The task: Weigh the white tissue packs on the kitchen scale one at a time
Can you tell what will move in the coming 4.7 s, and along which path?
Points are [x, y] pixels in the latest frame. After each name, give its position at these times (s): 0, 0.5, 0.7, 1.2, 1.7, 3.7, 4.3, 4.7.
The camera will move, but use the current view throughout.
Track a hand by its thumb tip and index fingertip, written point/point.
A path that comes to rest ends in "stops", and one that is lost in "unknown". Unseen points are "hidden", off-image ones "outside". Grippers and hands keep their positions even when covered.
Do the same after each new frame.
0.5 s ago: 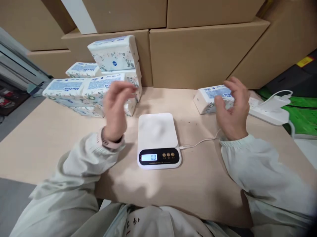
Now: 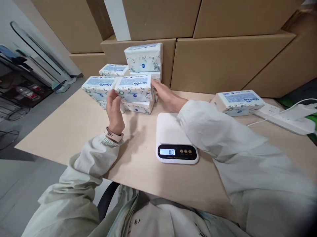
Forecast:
white tissue pack: [135, 89] [174, 105] [180, 118] [179, 119] [179, 119] [250, 89] [249, 86] [247, 82]
left hand: [120, 94]/[117, 89] [150, 128]/[148, 109] [157, 138]/[155, 117] [141, 123]/[144, 114] [142, 123]/[145, 115] unknown

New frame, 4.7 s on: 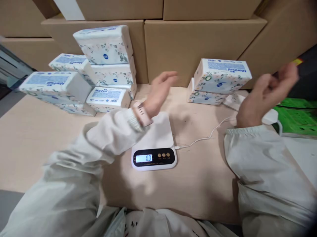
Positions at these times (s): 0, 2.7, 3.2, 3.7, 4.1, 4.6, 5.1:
left hand: [164, 79]/[165, 78] [103, 127]/[116, 120] stops

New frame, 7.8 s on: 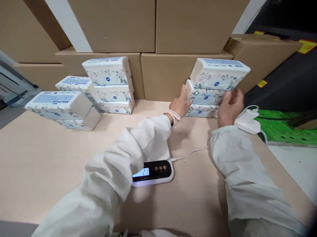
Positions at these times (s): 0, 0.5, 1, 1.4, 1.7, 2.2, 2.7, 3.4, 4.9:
white tissue pack: [107, 71] [107, 71] [116, 73] [150, 131] [199, 121] stops
right hand: [233, 90]/[231, 89] [162, 58]/[155, 70] [144, 68]/[133, 59] [168, 148]/[161, 124] [190, 157]/[187, 137] [212, 176]/[214, 143] [214, 163]/[216, 135] [196, 161]/[190, 144] [162, 118]/[155, 116]

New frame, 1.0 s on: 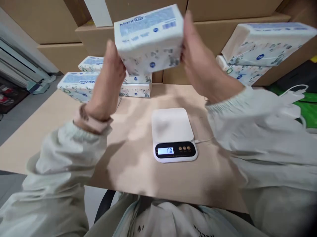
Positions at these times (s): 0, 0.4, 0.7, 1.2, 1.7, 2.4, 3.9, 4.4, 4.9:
white tissue pack: [150, 41] [175, 112] [233, 103] stops
white tissue pack: [79, 86] [79, 86] [79, 86] [79, 86] [79, 86] [79, 86] [79, 86] [79, 84] [174, 115]
left hand: [127, 52]/[149, 52] [160, 137]/[165, 117] [128, 122]/[134, 113] [117, 115]/[130, 117] [119, 116]/[132, 117] [122, 119]/[133, 120] [30, 72]/[34, 69] [15, 65]/[69, 72] [149, 137]/[154, 108]
right hand: [187, 30]/[169, 22] [204, 125]/[191, 103] [221, 137]/[216, 119] [257, 152]/[261, 121] [255, 142]/[260, 114] [230, 141]/[221, 125] [201, 93]/[188, 94] unknown

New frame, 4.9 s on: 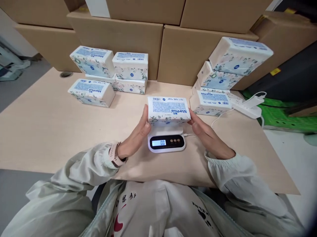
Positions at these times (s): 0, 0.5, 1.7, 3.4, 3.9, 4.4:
white tissue pack: [168, 111] [168, 111] [168, 111] [231, 91] stops
white tissue pack: [92, 93] [92, 93] [92, 93] [92, 93] [92, 93] [114, 95]
left hand: [147, 128]/[151, 104] [136, 123]/[132, 104] [137, 122]/[137, 106] [219, 88]/[217, 84] [72, 64]/[66, 74] [93, 90]/[103, 94]
right hand: [191, 125]/[185, 105] [217, 122]/[212, 113] [202, 125]/[198, 125] [246, 97]/[254, 85] [206, 90]/[196, 91] unknown

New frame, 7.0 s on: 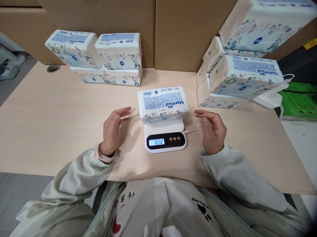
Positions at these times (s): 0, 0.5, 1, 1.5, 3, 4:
white tissue pack: [163, 104] [163, 104] [163, 104] outside [285, 46] [285, 46]
white tissue pack: [119, 51] [119, 51] [119, 51] [119, 51] [147, 80] [167, 107]
left hand: [118, 112]/[128, 110] [119, 112]/[128, 110] [122, 114]/[134, 108] [257, 50]/[278, 11] [122, 110]/[128, 84] [125, 118]/[130, 111]
right hand: [204, 117]/[198, 118] [199, 118]/[197, 113] [188, 115]/[186, 102] outside [193, 81]/[163, 77] [205, 122]/[201, 120]

